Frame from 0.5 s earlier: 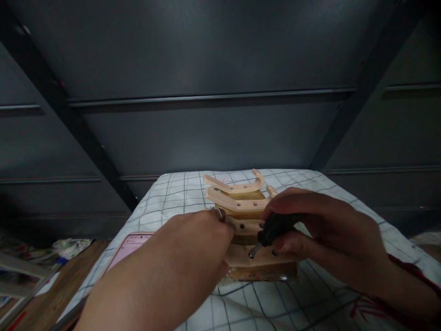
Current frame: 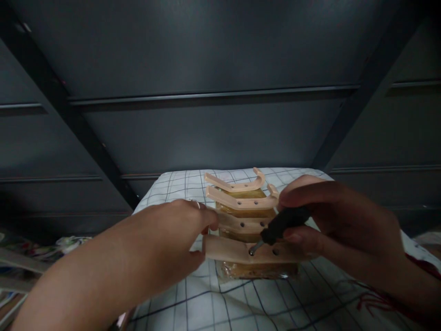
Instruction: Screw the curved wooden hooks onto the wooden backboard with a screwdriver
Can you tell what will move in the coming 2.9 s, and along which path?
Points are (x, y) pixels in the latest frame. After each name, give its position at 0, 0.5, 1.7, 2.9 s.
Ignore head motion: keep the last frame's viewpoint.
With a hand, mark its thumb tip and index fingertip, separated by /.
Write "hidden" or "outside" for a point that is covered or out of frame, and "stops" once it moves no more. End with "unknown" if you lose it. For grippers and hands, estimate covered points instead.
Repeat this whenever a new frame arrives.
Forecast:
black-handled screwdriver: (278, 227) (272, 223) (281, 228) (269, 223)
right hand: (282, 230)/(278, 209) (282, 222)/(269, 211) (283, 237)/(285, 216) (271, 225)/(249, 202)

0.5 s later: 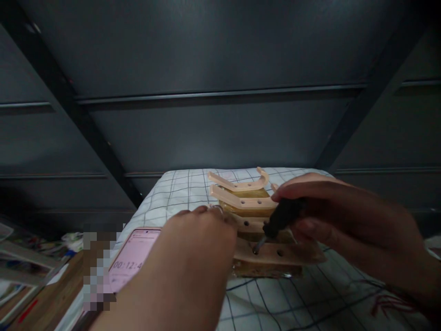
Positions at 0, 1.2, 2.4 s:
black-handled screwdriver: (278, 221) (288, 226) (274, 222)
right hand: (288, 221)/(275, 209) (289, 235)/(291, 215) (276, 224)/(254, 200)

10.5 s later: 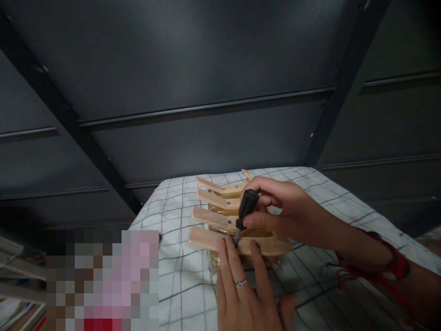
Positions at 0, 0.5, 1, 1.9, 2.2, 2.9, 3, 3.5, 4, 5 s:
black-handled screwdriver: (245, 211) (244, 212) (245, 209) (243, 208) (238, 208) (238, 213) (239, 215) (239, 217) (243, 216) (241, 225)
left hand: (293, 288)/(250, 244) (290, 279)/(252, 243) (268, 273)/(254, 243) (246, 268)/(252, 239) (248, 269)/(253, 241) (245, 269)/(251, 240) (245, 269)/(251, 240) (246, 268)/(252, 241) (249, 269)/(252, 241) (252, 271)/(253, 242)
right hand: (237, 219)/(246, 211) (239, 219)/(244, 210) (240, 220)/(244, 204) (240, 211)/(231, 183) (237, 211)/(228, 184) (233, 216)/(230, 190) (232, 217)/(230, 191) (232, 216)/(229, 195) (245, 212)/(234, 206) (240, 222)/(237, 229)

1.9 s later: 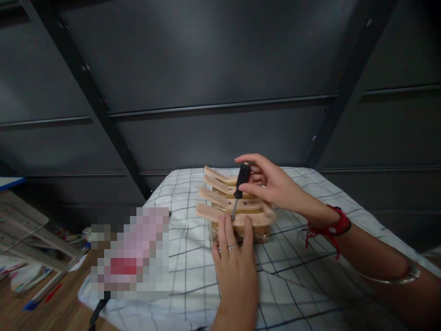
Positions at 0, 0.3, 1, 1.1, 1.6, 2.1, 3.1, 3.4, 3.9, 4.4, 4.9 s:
black-handled screwdriver: (240, 186) (236, 186) (236, 189) (236, 190) (236, 191) (240, 191) (237, 195) (235, 191) (232, 189) (233, 190) (234, 192)
left hand: (240, 240)/(247, 217) (241, 240)/(247, 219) (238, 241)/(246, 218) (239, 241)/(246, 218) (240, 241)/(246, 218) (242, 240)/(247, 218) (245, 242)/(248, 219) (245, 241)/(247, 216) (247, 242)/(247, 215) stops
right hand: (237, 188)/(232, 166) (235, 188)/(230, 167) (231, 190)/(231, 171) (230, 191)/(231, 172) (231, 190)/(230, 174) (241, 188)/(233, 184) (236, 193)/(234, 198) (229, 193)/(230, 187) (233, 191)/(216, 175) (229, 193)/(217, 174) (227, 198)/(221, 183)

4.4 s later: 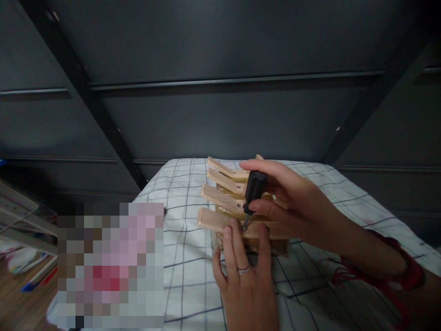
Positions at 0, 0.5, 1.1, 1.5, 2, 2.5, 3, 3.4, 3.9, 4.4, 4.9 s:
right hand: (246, 200)/(230, 171) (244, 206)/(235, 185) (257, 201)/(237, 183) (255, 205)/(250, 177) (262, 188)/(241, 172) (261, 189)/(238, 176) (261, 195)/(252, 172) (264, 202)/(246, 183) (260, 190)/(247, 174) (255, 198)/(244, 176) (254, 207)/(244, 196)

